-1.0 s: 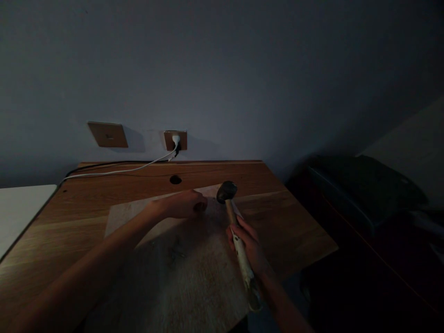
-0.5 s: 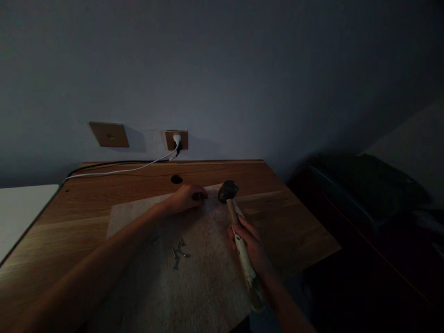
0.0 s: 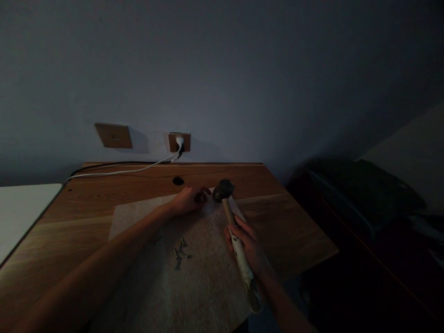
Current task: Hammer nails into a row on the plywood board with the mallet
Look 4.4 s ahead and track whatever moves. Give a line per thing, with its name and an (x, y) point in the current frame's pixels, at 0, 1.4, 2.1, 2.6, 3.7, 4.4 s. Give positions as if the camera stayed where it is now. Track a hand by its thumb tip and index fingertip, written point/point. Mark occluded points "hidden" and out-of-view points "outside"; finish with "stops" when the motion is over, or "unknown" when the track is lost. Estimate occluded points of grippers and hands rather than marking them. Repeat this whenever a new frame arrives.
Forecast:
rubber mallet with pale handle: (236, 239) (231, 244) (230, 245) (230, 243) (220, 248) (224, 245)
small metal nail: (157, 241) hidden hidden hidden (197, 198) (197, 205)
left hand: (201, 205)/(210, 197) (148, 239)/(164, 242) (195, 203)/(202, 200) (195, 205)/(198, 205) (195, 208)/(201, 195) (181, 249)/(184, 248)
right hand: (229, 225)/(226, 230) (223, 229)/(219, 230) (222, 230)/(220, 230) (223, 229)/(217, 226) (212, 233)/(206, 228) (217, 230)/(214, 233)

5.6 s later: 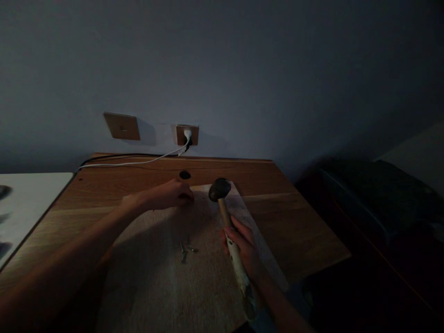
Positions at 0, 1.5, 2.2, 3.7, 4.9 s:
rubber mallet with pale handle: (231, 240) (219, 247) (220, 248) (222, 248) (210, 248)
small metal nail: (189, 237) (189, 237) (189, 237) (172, 192) (183, 197)
left hand: (186, 201)/(191, 206) (187, 202)/(198, 189) (187, 203)/(198, 191) (178, 199)/(184, 198) (177, 205)/(187, 191)
right hand: (224, 226)/(222, 233) (212, 234)/(204, 225) (211, 235)/(204, 227) (213, 231)/(209, 228) (202, 233)/(195, 228)

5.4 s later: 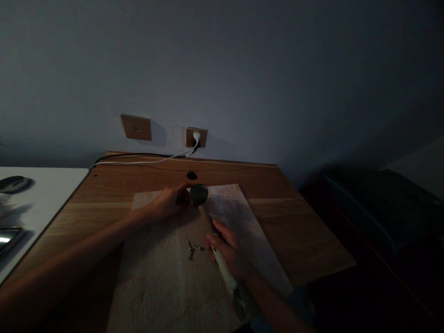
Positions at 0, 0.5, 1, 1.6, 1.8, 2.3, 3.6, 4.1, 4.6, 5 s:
rubber mallet with pale handle: (216, 248) (215, 248) (223, 241) (223, 242) (223, 243) (221, 242) (204, 253) (204, 254) (211, 248) (223, 241)
small metal nail: (189, 245) (189, 245) (183, 226) (177, 206) hidden hidden hidden hidden (181, 199) (181, 204)
left hand: (183, 204)/(195, 189) (183, 204)/(193, 190) (186, 236)/(196, 230) (182, 212)/(189, 213) (177, 204)/(186, 204) (178, 204)/(181, 203) (176, 206)/(185, 195) (174, 204)/(185, 195) (179, 212)/(185, 202) (200, 250)/(204, 253)
right hand: (207, 233)/(202, 236) (206, 233)/(199, 230) (215, 227)/(212, 231) (215, 226)/(213, 234) (215, 228)/(211, 229) (215, 227)/(208, 227) (195, 238)/(189, 238) (194, 239)/(188, 240) (203, 232)/(197, 229) (216, 221)/(213, 225)

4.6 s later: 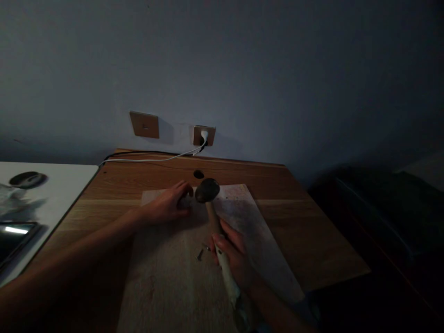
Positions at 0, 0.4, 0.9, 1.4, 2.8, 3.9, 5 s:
rubber mallet with pale handle: (221, 250) (234, 243) (228, 247) (225, 249) (206, 257) (226, 246) (220, 250)
small metal nail: (207, 247) hidden hidden hidden (178, 198) (181, 203) (181, 203)
left hand: (187, 211)/(193, 200) (209, 250)/(213, 253) (174, 204)/(181, 202) (176, 205)/(182, 205) (172, 205)/(182, 195) (203, 265)/(209, 265) (168, 206)/(176, 204)
right hand: (213, 233)/(206, 229) (226, 222)/(222, 226) (222, 227)/(213, 221) (217, 230)/(209, 223) (196, 240)/(189, 240) (219, 224)/(214, 226) (212, 230)/(203, 225)

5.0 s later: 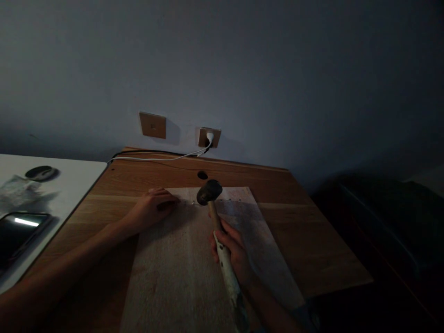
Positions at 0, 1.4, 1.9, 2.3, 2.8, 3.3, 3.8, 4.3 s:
rubber mallet with pale handle: (222, 250) (196, 258) (204, 252) (237, 275) (218, 271) (316, 241) stops
plywood board: (209, 260) (209, 260) (209, 260) (209, 260) (209, 260) (209, 252) (264, 239) (292, 230)
left hand: (173, 204)/(179, 203) (168, 205)/(175, 194) (171, 205)/(177, 196) (173, 206)/(179, 197) (174, 209)/(179, 197) (140, 219)/(158, 181) (208, 207)/(210, 176) (234, 194)/(236, 190)
right hand: (215, 230)/(206, 224) (186, 243)/(182, 242) (194, 239)/(189, 227) (233, 258)/(233, 247) (230, 276)/(223, 263) (263, 269)/(255, 257) (316, 259)/(298, 249) (345, 241)/(337, 239)

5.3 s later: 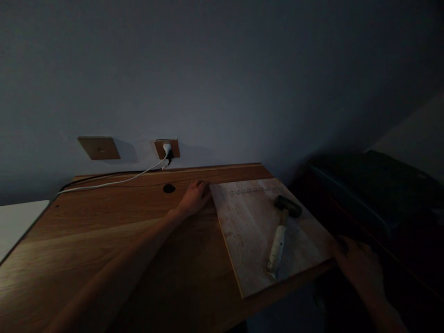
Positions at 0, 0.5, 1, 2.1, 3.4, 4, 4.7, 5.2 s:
plywood board: (267, 228) (256, 235) (176, 255) (162, 260) (165, 264) stops
right hand: (331, 240)/(334, 237) (328, 245)/(327, 246) (267, 262)/(261, 263) (258, 267)/(251, 275) (251, 251)/(245, 250) (195, 194)/(193, 194) (194, 200)/(193, 200) (196, 200)/(194, 200)

